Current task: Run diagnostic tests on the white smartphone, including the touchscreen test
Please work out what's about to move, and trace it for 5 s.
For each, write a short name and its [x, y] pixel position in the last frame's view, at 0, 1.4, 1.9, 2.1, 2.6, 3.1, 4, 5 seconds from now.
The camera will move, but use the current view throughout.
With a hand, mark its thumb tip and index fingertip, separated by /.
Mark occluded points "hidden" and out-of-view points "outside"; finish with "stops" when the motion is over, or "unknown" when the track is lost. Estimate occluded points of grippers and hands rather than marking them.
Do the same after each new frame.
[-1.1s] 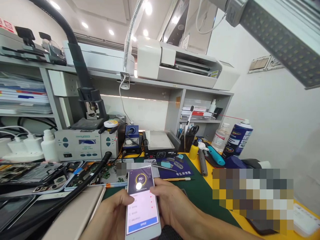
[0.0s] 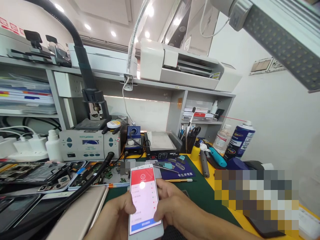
right hand: [152, 219]/[139, 187] [159, 167]/[140, 192] [155, 175]/[139, 195] [158, 173]/[141, 190] [157, 176]/[140, 193] [155, 179]/[137, 194] [154, 180]/[139, 188] [155, 196]/[141, 189]

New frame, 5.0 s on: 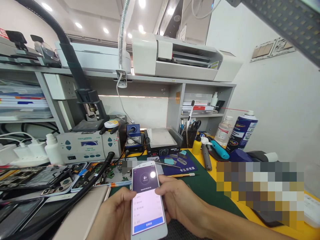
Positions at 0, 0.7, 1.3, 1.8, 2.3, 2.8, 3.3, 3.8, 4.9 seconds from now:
left hand: [141, 191]/[155, 185] [143, 181]/[163, 176] [142, 189]/[158, 190] [140, 185]/[159, 182] [139, 185]/[161, 184] [139, 186]/[161, 184] [139, 185]/[159, 180] [140, 185]/[160, 183] [148, 198]/[149, 185]
right hand: [156, 194]/[142, 187] [155, 186]/[143, 189] [154, 185]/[145, 188] [154, 183]/[148, 192] [153, 181]/[147, 191] [154, 183]/[141, 185] [153, 184]/[141, 183] [153, 185]/[141, 184] [157, 196]/[142, 186]

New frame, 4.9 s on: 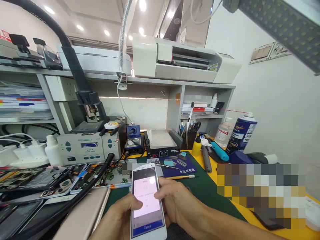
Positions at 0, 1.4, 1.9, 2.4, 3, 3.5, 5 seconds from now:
right hand: [157, 198]/[142, 188] [156, 197]/[142, 190] [155, 197]/[143, 188] [155, 197]/[141, 188] [154, 196]/[142, 184] [155, 199]/[142, 189] [155, 187]/[143, 190]

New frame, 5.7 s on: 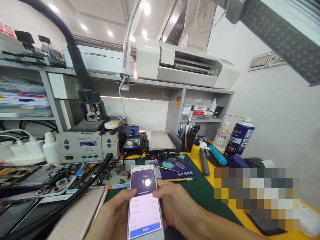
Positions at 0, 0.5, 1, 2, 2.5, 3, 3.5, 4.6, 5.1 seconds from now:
left hand: [144, 186]/[155, 190] [143, 186]/[154, 186] [146, 188]/[156, 186] [138, 184]/[155, 185] [140, 183]/[156, 185] [144, 188]/[156, 187] [142, 189]/[154, 186] [141, 188]/[154, 187] [145, 195]/[158, 194]
right hand: [153, 196]/[140, 190] [152, 194]/[143, 191] [152, 193]/[140, 189] [150, 192]/[139, 188] [150, 192]/[140, 187] [151, 198]/[140, 189] [152, 224]/[139, 189] [152, 229]/[138, 189] [152, 223]/[140, 190]

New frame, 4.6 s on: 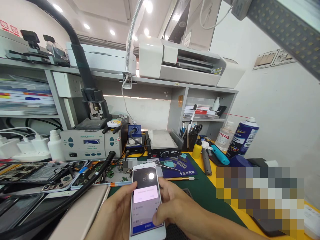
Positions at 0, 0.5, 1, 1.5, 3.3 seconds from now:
left hand: [143, 186]/[156, 185] [148, 193]/[160, 192] unknown
right hand: [154, 227]/[141, 187] [154, 220]/[142, 188] [154, 219]/[142, 188] [154, 220]/[142, 188] [156, 210]/[143, 186]

